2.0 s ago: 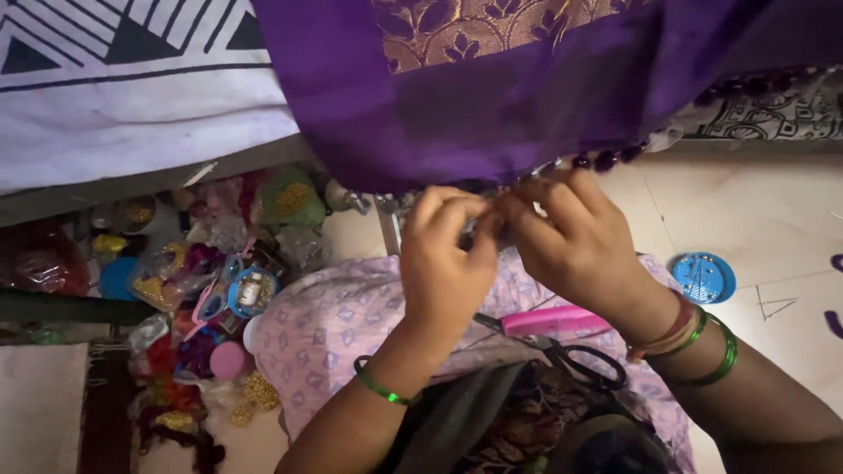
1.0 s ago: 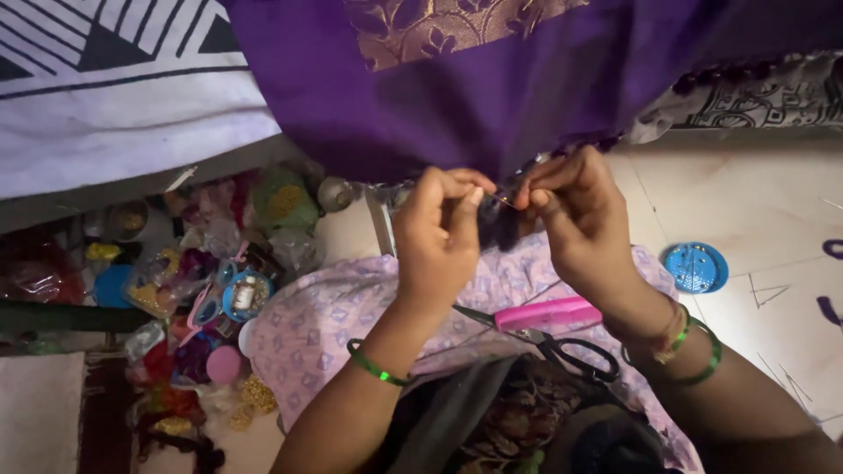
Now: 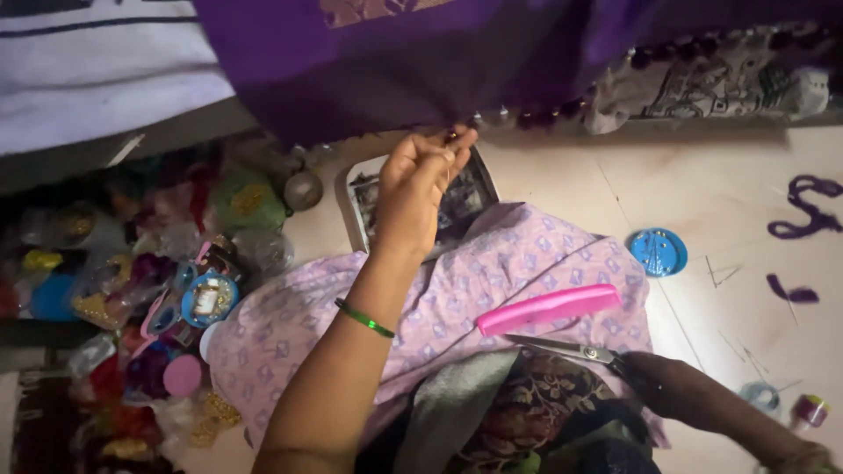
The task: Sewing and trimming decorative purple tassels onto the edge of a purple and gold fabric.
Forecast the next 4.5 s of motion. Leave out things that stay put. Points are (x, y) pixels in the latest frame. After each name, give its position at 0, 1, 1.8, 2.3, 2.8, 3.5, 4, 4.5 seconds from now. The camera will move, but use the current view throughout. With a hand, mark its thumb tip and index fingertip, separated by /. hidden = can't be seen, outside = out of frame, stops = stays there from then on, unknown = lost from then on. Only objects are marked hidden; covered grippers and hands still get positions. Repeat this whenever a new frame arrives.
black-handled scissors: (599, 355) (588, 219) (557, 159) (554, 169) (546, 324) (535, 318) stops
purple and gold fabric: (421, 55) (448, 46) (458, 42) (458, 42) (458, 42) (458, 42) (458, 42) (456, 51)
purple tassel thread bundle: hidden (447, 157) (466, 187) (464, 198) (448, 214) (452, 231) (436, 207) (499, 180)
left hand: (444, 152)/(440, 155) (443, 129)/(446, 119) (462, 164)/(465, 171) (458, 171)/(465, 170) (442, 194)/(455, 197) (453, 214)/(468, 215) (413, 179)/(422, 172) (464, 136)/(484, 147)
right hand: (633, 387)/(625, 368) (617, 285)/(637, 271) (586, 234)/(610, 177) (586, 233)/(611, 206) (588, 337)/(563, 321) (467, 223)/(450, 219) (478, 229)/(471, 237) (556, 182)/(565, 176)

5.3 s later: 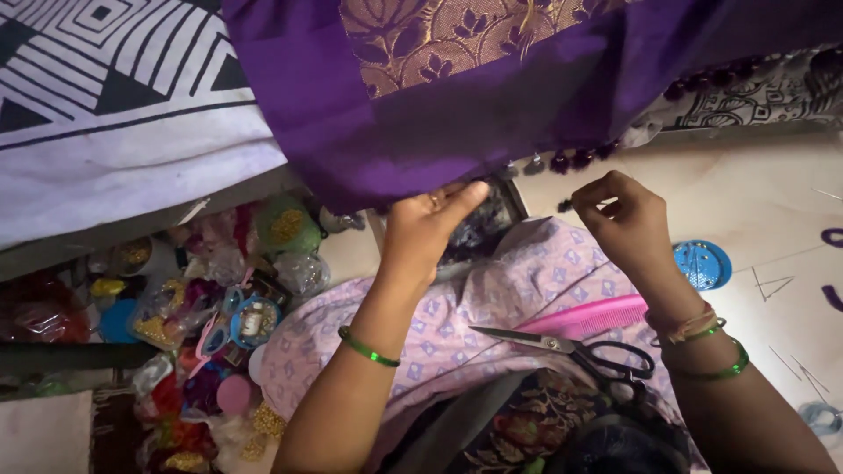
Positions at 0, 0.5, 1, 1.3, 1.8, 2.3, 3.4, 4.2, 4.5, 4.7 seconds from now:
purple tassel thread bundle: (566, 205) (494, 242) hidden hidden hidden hidden (486, 245) (484, 227) (514, 156) (533, 146)
left hand: (477, 189)/(476, 172) (460, 194)/(462, 200) (470, 211)/(472, 207) (468, 213)/(469, 210) (468, 213)/(470, 211) (470, 214)/(469, 215) (489, 186)/(513, 185) (485, 170)/(510, 184) (496, 179)/(509, 194) (493, 190)/(507, 205)
right hand: (579, 204)/(580, 196) (503, 222)/(494, 206) (514, 205)/(494, 192) (511, 200)/(497, 187) (513, 197)/(499, 190) (500, 197)/(499, 188) (525, 184)/(536, 176) (502, 169)/(505, 179) (560, 101)/(587, 101) (623, 49)/(658, 29)

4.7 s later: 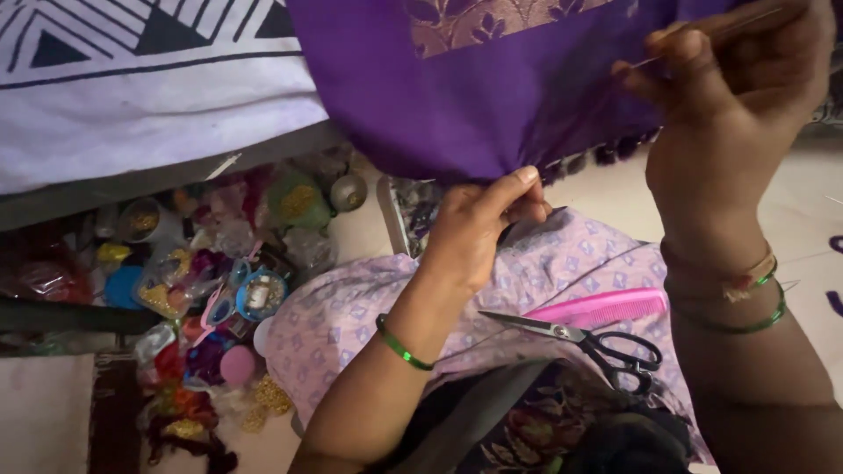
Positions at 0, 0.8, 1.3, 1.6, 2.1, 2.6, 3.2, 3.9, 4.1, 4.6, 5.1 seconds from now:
pink comb: (593, 309) (593, 309) (593, 309) (593, 309) (593, 309) (593, 309) (593, 309) (605, 307) (607, 322) (656, 173) (629, 217)
purple tassel thread bundle: (573, 129) (530, 224) (504, 221) (502, 230) (518, 204) (517, 214) (506, 207) (499, 201) (503, 206) (506, 217) (501, 218)
left hand: (524, 174)/(536, 191) (514, 202)/(527, 201) (493, 211)/(507, 207) (508, 186)/(512, 194) (505, 179)/(515, 181) (508, 196)/(519, 202) (483, 199)/(477, 195) (503, 175)/(515, 181) stops
right hand: (686, 28)/(725, 9) (602, 240)/(588, 231) (506, 179)/(507, 199) (514, 202)/(501, 214) (528, 227)/(507, 238) (520, 244)/(508, 261) (514, 179)/(502, 184) (558, 327)/(548, 315) (566, 332)/(546, 314) (576, 210)/(542, 192) (561, 227)/(540, 224)

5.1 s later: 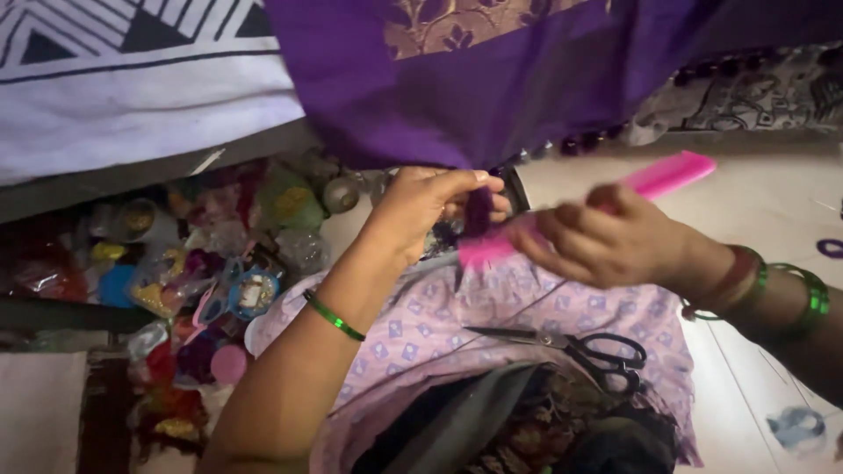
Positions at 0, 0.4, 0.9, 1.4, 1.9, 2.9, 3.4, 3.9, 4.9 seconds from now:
pink comb: (590, 208) (577, 205) (517, 316) stops
purple and gold fabric: (490, 72) (485, 74) (464, 68) (482, 63) (490, 65) (493, 72) (488, 74) (489, 73) (496, 71)
purple tassel thread bundle: (477, 215) (474, 209) (476, 216) (473, 223) (485, 219) (494, 182) (508, 182) (509, 182) hidden
left hand: (477, 174)/(493, 183) (475, 174)/(488, 183) (472, 204)/(474, 201) (478, 195)/(488, 189) (486, 196)/(489, 188) (468, 184)/(482, 185) (476, 194)/(492, 191) (481, 186)/(496, 188) (487, 197)/(499, 190)
right hand: (536, 222)/(513, 219) (534, 237)/(513, 224) (490, 212)/(496, 204) (487, 206)/(469, 216) (599, 21)/(579, 35) (736, 212)/(713, 212) (491, 257)/(469, 219) (488, 262)/(495, 222) (516, 188)/(506, 181)

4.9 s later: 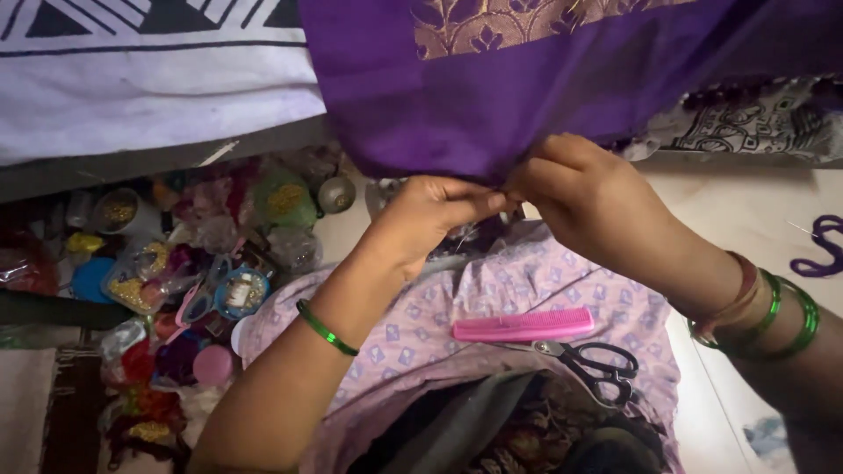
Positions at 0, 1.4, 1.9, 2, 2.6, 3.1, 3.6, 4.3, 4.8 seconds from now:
left hand: (497, 200)/(509, 194) (477, 204)/(479, 192) (476, 196)/(476, 185) (472, 197)/(471, 185) (477, 196)/(477, 190) (470, 196)/(466, 184) (475, 196)/(470, 186) (474, 197)/(471, 200) (486, 210)/(483, 208)
right hand: (529, 192)/(521, 185) (518, 199)/(513, 180) (510, 219)/(503, 206) (499, 205)/(491, 195) (489, 183)/(487, 167) (504, 202)/(481, 186) (489, 171)/(484, 159) (493, 187)/(488, 192) (493, 195)/(497, 192)

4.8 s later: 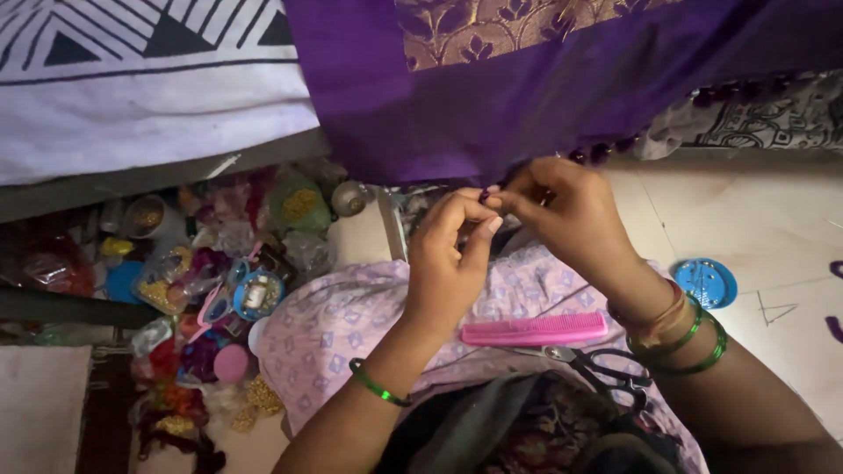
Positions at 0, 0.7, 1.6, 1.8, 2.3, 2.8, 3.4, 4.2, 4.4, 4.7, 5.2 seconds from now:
left hand: (493, 219)/(489, 217) (484, 210)/(486, 205) (493, 216)/(491, 216) (486, 210)/(484, 212) (489, 215)/(485, 208) (493, 215)/(492, 211) (480, 207)/(476, 207) (482, 215)/(482, 213) (475, 209)/(475, 212) (475, 208)/(477, 212) (486, 225)/(485, 219)
right hand: (500, 203)/(504, 199) (508, 206)/(498, 181) (506, 207)/(500, 180) (497, 206)/(489, 182) (513, 209)/(502, 198) (504, 203)/(497, 190) (495, 211)/(479, 195) (500, 210)/(489, 163) (488, 210)/(489, 191) (499, 208)/(492, 202) (496, 170)/(495, 167)

